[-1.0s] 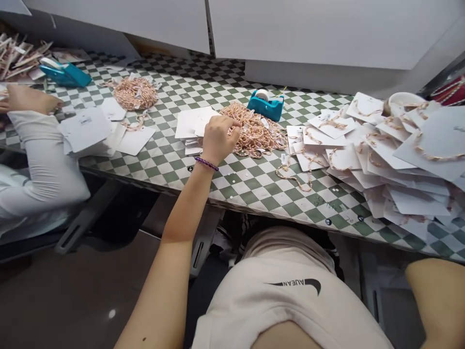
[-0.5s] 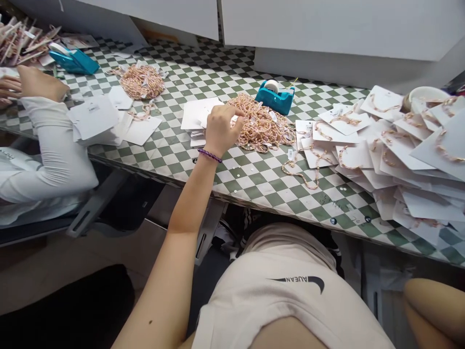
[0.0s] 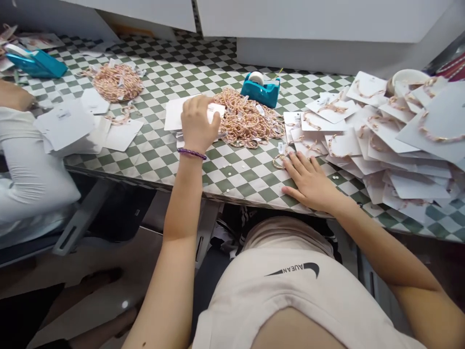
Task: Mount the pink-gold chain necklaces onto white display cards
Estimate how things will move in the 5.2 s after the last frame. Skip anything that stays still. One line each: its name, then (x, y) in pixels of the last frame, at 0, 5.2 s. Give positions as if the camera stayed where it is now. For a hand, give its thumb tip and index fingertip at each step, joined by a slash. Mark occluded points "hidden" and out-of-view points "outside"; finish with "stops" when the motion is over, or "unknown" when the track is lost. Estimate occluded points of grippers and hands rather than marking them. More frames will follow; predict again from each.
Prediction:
white display card: (211, 112) (331, 161)
left hand: (224, 110)/(217, 104) (330, 267)/(349, 268)
right hand: (283, 189)/(281, 164) (331, 167)/(333, 167)

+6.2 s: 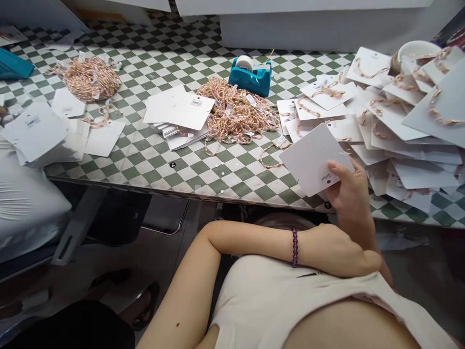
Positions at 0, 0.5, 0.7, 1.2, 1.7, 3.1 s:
white display card: (316, 159) (307, 162) (288, 159) (265, 110) (265, 113) (254, 117)
pink-gold chain necklace: (271, 157) (271, 157) (271, 157) (279, 161) (318, 124) (333, 92)
left hand: (365, 270)/(355, 263) (293, 149)/(305, 126) (278, 156)/(269, 140) (244, 123)/(240, 105) (253, 134)/(246, 121) (234, 111)/(251, 107)
right hand: (325, 163)/(328, 161) (320, 159)/(319, 158) (309, 152)/(301, 159) (286, 162)/(288, 167) (358, 76)/(364, 85) (324, 71)/(283, 59)

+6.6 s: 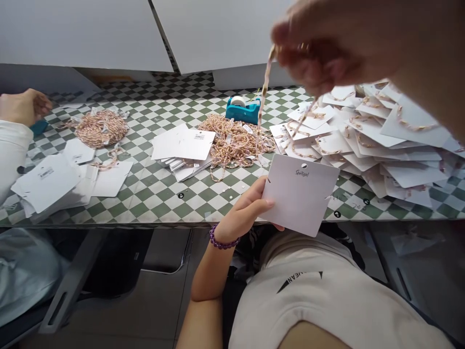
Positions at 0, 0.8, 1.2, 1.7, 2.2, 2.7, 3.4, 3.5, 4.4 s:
white display card: (299, 195) (272, 181) (267, 180) (269, 178) (277, 174) (281, 176) (286, 176) stops
pink-gold chain necklace: hidden (259, 175) (262, 186) (271, 182) (270, 190) (273, 192) (276, 191) stops
left hand: (276, 198)/(287, 182) (250, 164)/(268, 163) (256, 168)/(257, 166) (255, 170)/(255, 160) (250, 170)/(247, 159) (252, 175)/(251, 156) (259, 175)/(260, 163) (259, 174)/(259, 166) (260, 176)/(260, 169)

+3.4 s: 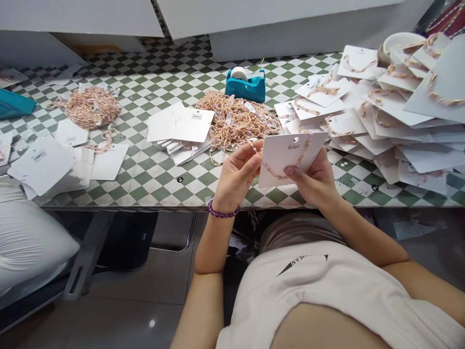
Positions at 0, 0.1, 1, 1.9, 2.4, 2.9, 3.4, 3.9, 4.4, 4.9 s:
white display card: (291, 159) (290, 158) (290, 158) (297, 161) (297, 153) (293, 150) (299, 152) (307, 165) (310, 168) (296, 155)
left hand: (261, 157)/(263, 144) (261, 156)/(261, 147) (262, 158)/(263, 150) (264, 161)/(258, 162) (266, 156)/(268, 150) (262, 158)/(266, 144) (267, 158)/(269, 151) (266, 171)/(269, 171) (267, 168)/(272, 164) (266, 162)/(274, 150)
right hand: (286, 170)/(295, 144) (286, 169)/(295, 143) (288, 169)/(295, 142) (291, 174)/(302, 147) (289, 167)/(308, 141) (291, 163)/(303, 136) (289, 167)/(310, 139) (291, 178)/(307, 165) (290, 175)/(302, 169) (284, 173)/(302, 147)

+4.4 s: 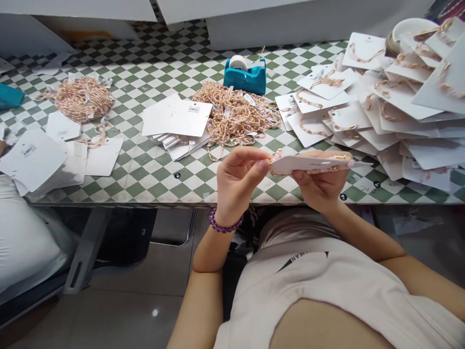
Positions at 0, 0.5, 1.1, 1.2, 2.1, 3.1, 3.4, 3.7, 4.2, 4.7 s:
white display card: (312, 164) (297, 150) (273, 145) (273, 145) (274, 147) (270, 144) (270, 144) (269, 147) (270, 150) (273, 148)
pink-gold chain necklace: (283, 167) (282, 174) (276, 170) (275, 170) (273, 171) (271, 165) (270, 169) (268, 170) (269, 173) (271, 171)
left hand: (267, 164)/(272, 159) (266, 157)/(275, 144) (258, 151)/(258, 130) (258, 151)/(259, 130) (263, 151)/(263, 136) (256, 147)/(256, 132) (253, 146)/(254, 130) (251, 145)/(253, 131) (255, 148)/(257, 134) (259, 151)/(259, 134)
right hand: (291, 172)/(304, 165) (285, 169)/(304, 141) (322, 133)/(314, 142) (321, 134)/(317, 140) (295, 151)/(315, 150) (305, 141)/(299, 142) (301, 144)/(295, 144) (295, 152)/(293, 155) (294, 157)/(291, 152) (292, 151)/(288, 149)

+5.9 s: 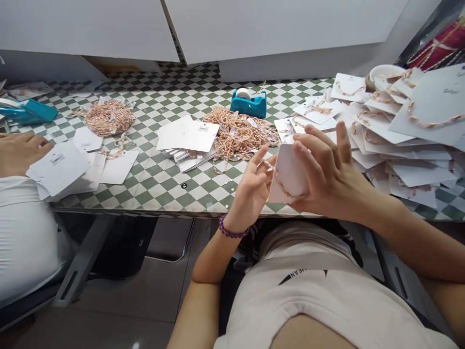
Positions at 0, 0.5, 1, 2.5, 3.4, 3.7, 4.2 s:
white display card: (289, 174) (327, 206) (322, 190) (316, 184) (300, 173) (288, 176) (281, 178)
pink-gold chain necklace: (285, 190) (293, 203) (298, 193) (333, 202) (298, 175) (287, 180) (286, 178)
left hand: (265, 170)/(272, 149) (275, 190)/(273, 181) (272, 197)/(276, 195) (360, 184)/(354, 179) (293, 167)/(289, 169) (280, 170)/(271, 175) (276, 170)/(266, 177)
right hand: (289, 192)/(298, 143) (318, 211)/(316, 214) (319, 229)/(301, 161) (308, 212)/(297, 205) (299, 180)/(302, 153) (293, 178)/(290, 161) (280, 183)/(284, 179)

